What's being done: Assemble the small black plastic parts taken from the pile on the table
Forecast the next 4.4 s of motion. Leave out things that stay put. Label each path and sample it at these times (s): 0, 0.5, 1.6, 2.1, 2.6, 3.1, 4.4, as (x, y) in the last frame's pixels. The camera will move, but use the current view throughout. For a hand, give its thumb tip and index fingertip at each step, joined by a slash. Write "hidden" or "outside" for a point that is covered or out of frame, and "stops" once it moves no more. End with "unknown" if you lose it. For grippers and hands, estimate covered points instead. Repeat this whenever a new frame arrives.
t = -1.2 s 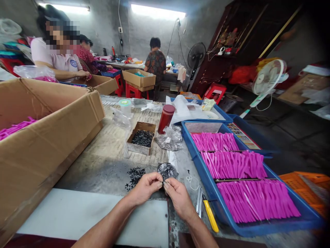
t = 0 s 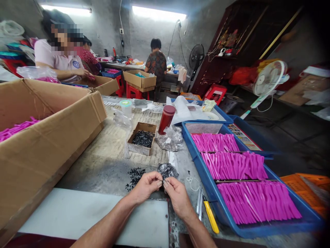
small black plastic part: (163, 181) (152, 162) hidden hidden hidden hidden hidden
small black plastic part: hidden hidden hidden hidden (138, 176) (148, 183) (150, 181)
left hand: (164, 183)/(161, 185) (152, 164)/(150, 165) (130, 183)/(135, 183) (133, 182)/(136, 184) (137, 179)/(136, 182) (148, 182)/(145, 184) (148, 182)/(151, 187)
right hand: (164, 181)/(163, 187) (172, 183)/(170, 188) (178, 191)/(175, 195) (177, 193)/(174, 195) (172, 192)/(171, 197) (157, 186)/(153, 187) (152, 182)/(151, 186)

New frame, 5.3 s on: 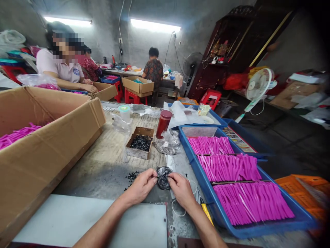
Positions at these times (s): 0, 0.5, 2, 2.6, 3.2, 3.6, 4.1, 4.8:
small black plastic part: (157, 177) (156, 180) (160, 184) (160, 184) (159, 184) (159, 184) (159, 183) (140, 141)
left hand: (157, 178)/(156, 181) (155, 181)/(155, 185) (159, 185)/(158, 187) (158, 185)/(158, 188) (157, 184)/(158, 189) (157, 183)/(158, 189) (157, 184)/(158, 189) (138, 145)/(140, 146)
right hand: (170, 178)/(166, 178) (166, 179)/(164, 180) (163, 181)/(162, 185) (163, 182)/(162, 185) (163, 181)/(162, 186) (162, 182)/(161, 187) (160, 182)/(160, 188) (178, 189)/(174, 191)

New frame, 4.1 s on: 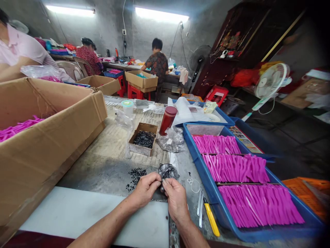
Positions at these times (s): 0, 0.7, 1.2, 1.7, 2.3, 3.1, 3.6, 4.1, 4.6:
small black plastic part: (162, 181) (143, 137) hidden hidden hidden hidden hidden hidden hidden
left hand: (159, 181)/(160, 187) (141, 141)/(143, 143) (163, 168)/(162, 168) (165, 178)/(168, 175) (149, 186)/(151, 188) (149, 184)/(151, 185) (151, 186)/(152, 189) (150, 183)/(155, 186) (155, 186)/(161, 183)
right hand: (163, 180)/(163, 186) (182, 188)/(177, 189) (184, 194)/(178, 196) (179, 184)/(173, 182) (171, 178)/(167, 178) (171, 179)/(168, 182) (172, 178)/(169, 179) (175, 178)/(171, 177) (174, 182)/(170, 176)

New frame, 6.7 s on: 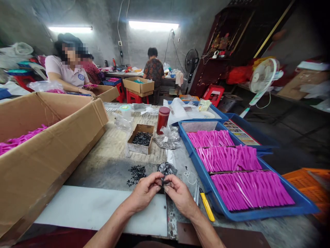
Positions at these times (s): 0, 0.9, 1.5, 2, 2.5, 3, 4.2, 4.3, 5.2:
small black plastic part: (163, 181) (163, 181) (162, 181) (148, 157) (144, 146) hidden hidden hidden hidden
left hand: (158, 187)/(164, 179) (158, 188)/(165, 179) (157, 188)/(165, 178) (146, 160)/(147, 149) (141, 151)/(146, 147) (146, 178)/(148, 179) (156, 184)/(158, 182) (156, 184)/(157, 183) (160, 179)/(158, 182)
right hand: (166, 187)/(164, 185) (163, 187)/(161, 183) (163, 186)/(160, 182) (169, 182)/(167, 177) (172, 184)/(170, 181) (172, 186)/(170, 183) (168, 174)/(166, 176) (168, 174)/(166, 176) (172, 177)/(166, 174)

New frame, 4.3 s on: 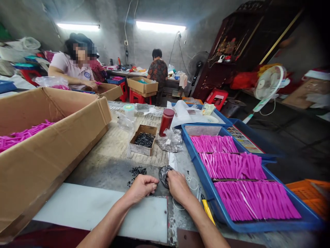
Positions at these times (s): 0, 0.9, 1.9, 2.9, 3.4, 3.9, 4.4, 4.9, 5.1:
small black plastic part: (158, 183) (160, 180) (167, 184) (168, 185) (168, 186) (168, 187) (166, 186) (152, 157) (144, 137)
left hand: (157, 187)/(158, 186) (162, 182)/(160, 186) (166, 183)/(165, 186) (168, 187)/(166, 187) (168, 187)/(167, 189) (167, 188)/(167, 189) (166, 186)/(167, 190) (151, 160)/(151, 160) (144, 139)/(145, 137)
right hand: (170, 178)/(167, 179) (174, 181)/(168, 177) (170, 183)/(170, 185) (171, 183)/(171, 185) (171, 184)/(171, 187) (170, 185)/(170, 189) (168, 185)/(169, 188) (170, 184)/(168, 183) (171, 185)/(169, 184)

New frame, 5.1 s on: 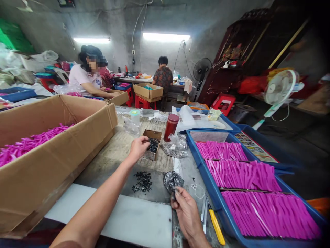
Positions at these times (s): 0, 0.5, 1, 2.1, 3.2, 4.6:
small black plastic part: hidden hidden (156, 178) (164, 189) (171, 193) (170, 195)
left hand: (149, 144)/(151, 142) (150, 182)/(153, 183) (154, 180)/(156, 184) (163, 193)/(166, 192) (171, 194)/(169, 198) (172, 197)/(170, 200)
right hand: (176, 192)/(174, 190) (180, 192)/(178, 191) (184, 190)/(182, 189) (176, 185)/(173, 186) (173, 197)/(172, 194) (171, 197)/(173, 190)

